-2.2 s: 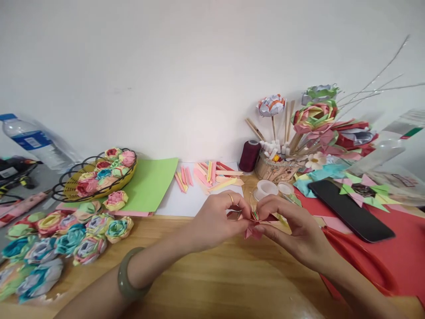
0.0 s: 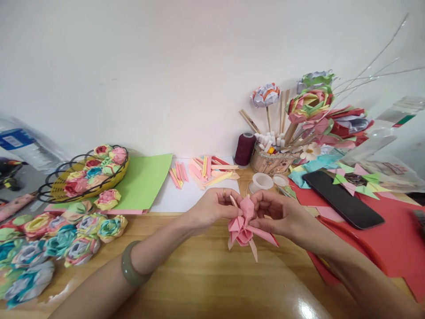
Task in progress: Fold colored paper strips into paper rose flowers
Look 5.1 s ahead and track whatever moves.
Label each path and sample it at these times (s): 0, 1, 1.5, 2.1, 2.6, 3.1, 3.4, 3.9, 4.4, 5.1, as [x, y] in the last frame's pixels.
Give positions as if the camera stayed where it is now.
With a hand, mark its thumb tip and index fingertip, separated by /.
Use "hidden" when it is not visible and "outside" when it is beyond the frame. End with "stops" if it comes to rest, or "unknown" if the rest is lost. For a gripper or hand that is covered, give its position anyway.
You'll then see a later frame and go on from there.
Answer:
pink paper flower: [244, 224] [244, 223] [244, 218] [243, 217] [242, 218] [245, 217] [245, 215] [240, 215] [237, 212] [233, 193]
left hand: [245, 216]/[242, 209] [242, 214]/[241, 209] [244, 206]/[239, 206] [242, 206]/[238, 203] [242, 207]/[238, 203] [242, 207]/[241, 205] [242, 198]/[241, 187] [240, 194]/[238, 194] [233, 191]/[233, 194] [222, 179]/[218, 183]
right hand: [249, 224]/[251, 214] [246, 218]/[248, 217] [246, 210]/[247, 210] [245, 207]/[247, 208] [245, 206]/[248, 207] [250, 205]/[250, 207] [254, 205]/[251, 207] [252, 213]/[242, 210] [252, 218]/[240, 215] [261, 212]/[254, 211]

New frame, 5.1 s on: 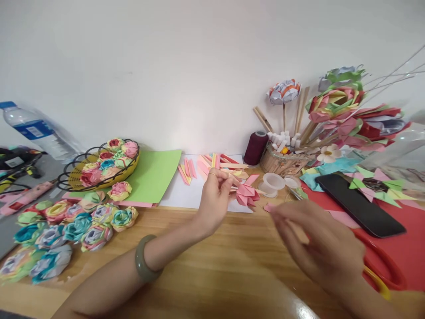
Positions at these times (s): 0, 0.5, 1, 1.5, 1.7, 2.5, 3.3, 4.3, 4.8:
pink paper flower: [245, 192] [266, 214] [265, 214] [264, 214] [263, 213] [265, 222] [259, 220] [254, 221] [256, 222]
left hand: [233, 177]/[229, 181] [261, 204]/[254, 203] [264, 207]/[259, 203] [263, 206]/[258, 201] [261, 207]/[260, 201] [269, 213]/[256, 204] [261, 208]/[251, 206] [256, 210]/[249, 204] [258, 211]/[250, 206]
right hand: [274, 213]/[268, 212] [267, 202]/[263, 191] [265, 205]/[268, 198] [265, 206]/[270, 198] [264, 206]/[270, 199] [263, 204]/[269, 209] [262, 208]/[262, 210] [254, 206]/[255, 209] [255, 210]/[257, 211]

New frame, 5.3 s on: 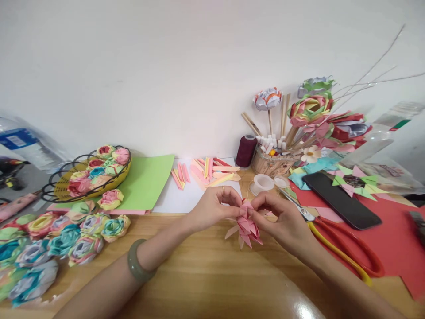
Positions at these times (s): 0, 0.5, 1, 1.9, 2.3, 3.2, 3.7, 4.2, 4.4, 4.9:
pink paper flower: [246, 223] [247, 224] [247, 218] [247, 219] [248, 215] [247, 212] [242, 211] [244, 207] [239, 207] [235, 196]
left hand: [248, 213]/[240, 208] [244, 211]/[240, 213] [247, 207]/[244, 205] [242, 212]/[244, 213] [243, 211]/[242, 218] [250, 200]/[251, 196] [246, 197]/[240, 204] [244, 193]/[237, 200] [243, 190]/[237, 197] [230, 182]/[233, 189]
right hand: [247, 210]/[251, 216] [250, 210]/[250, 213] [254, 206]/[252, 209] [251, 212]/[249, 217] [250, 212]/[250, 216] [252, 209]/[253, 212] [251, 214]/[246, 212] [259, 218]/[247, 212] [259, 219]/[243, 212] [257, 199]/[253, 186]

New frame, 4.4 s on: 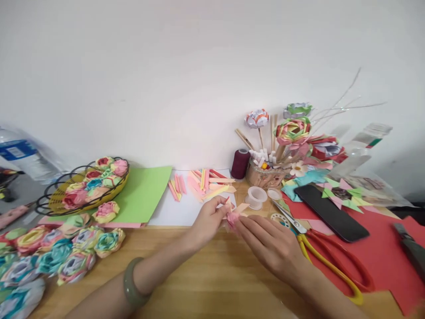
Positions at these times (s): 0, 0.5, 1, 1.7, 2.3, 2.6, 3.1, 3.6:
pink paper flower: [232, 218] [229, 207] [235, 219] [245, 219] [243, 213] [244, 213] [243, 214] [238, 214]
left hand: [236, 201]/[231, 208] [225, 193]/[227, 199] [236, 203]/[233, 197] [241, 227]/[249, 208] [243, 227]/[242, 193] [240, 220]/[236, 201] [238, 217]/[239, 208] [223, 194]/[237, 206]
right hand: [251, 230]/[237, 223] [249, 210]/[246, 197] [239, 226]/[239, 220] [247, 226]/[251, 214] [244, 228]/[248, 205] [246, 224]/[247, 207] [244, 232]/[249, 211] [254, 220]/[245, 209]

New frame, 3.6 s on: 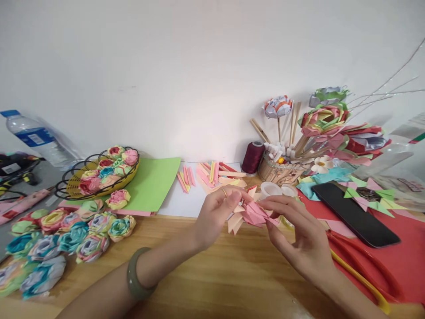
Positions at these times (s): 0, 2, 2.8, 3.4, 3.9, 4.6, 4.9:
pink paper flower: [252, 212] [246, 219] [245, 217] [251, 225] [257, 225] stops
left hand: [237, 191]/[252, 203] [250, 207]/[252, 199] [252, 207]/[251, 200] [254, 214]/[256, 206] [255, 215]/[249, 204] [255, 215]/[252, 213] [258, 220]/[256, 218]

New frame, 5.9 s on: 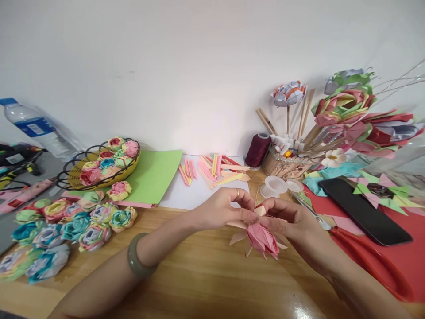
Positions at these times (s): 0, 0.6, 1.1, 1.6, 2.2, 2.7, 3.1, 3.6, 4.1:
pink paper flower: [261, 233] [261, 227] [260, 229] [261, 232] [260, 229] [264, 227] [265, 221] [258, 212] [255, 211]
left hand: [261, 217]/[254, 214] [262, 218]/[256, 209] [262, 218]/[255, 210] [265, 220]/[257, 213] [261, 214]/[254, 213] [258, 216]/[259, 217] [264, 210]/[264, 208] [257, 207]/[254, 208] [251, 201]/[248, 203]
right hand: [257, 218]/[259, 218] [259, 213]/[259, 216] [258, 215]/[262, 217] [259, 216]/[264, 220] [266, 216]/[268, 222] [276, 220]/[275, 224] [278, 215]/[276, 223] [261, 210]/[259, 220] [263, 208]/[261, 220]

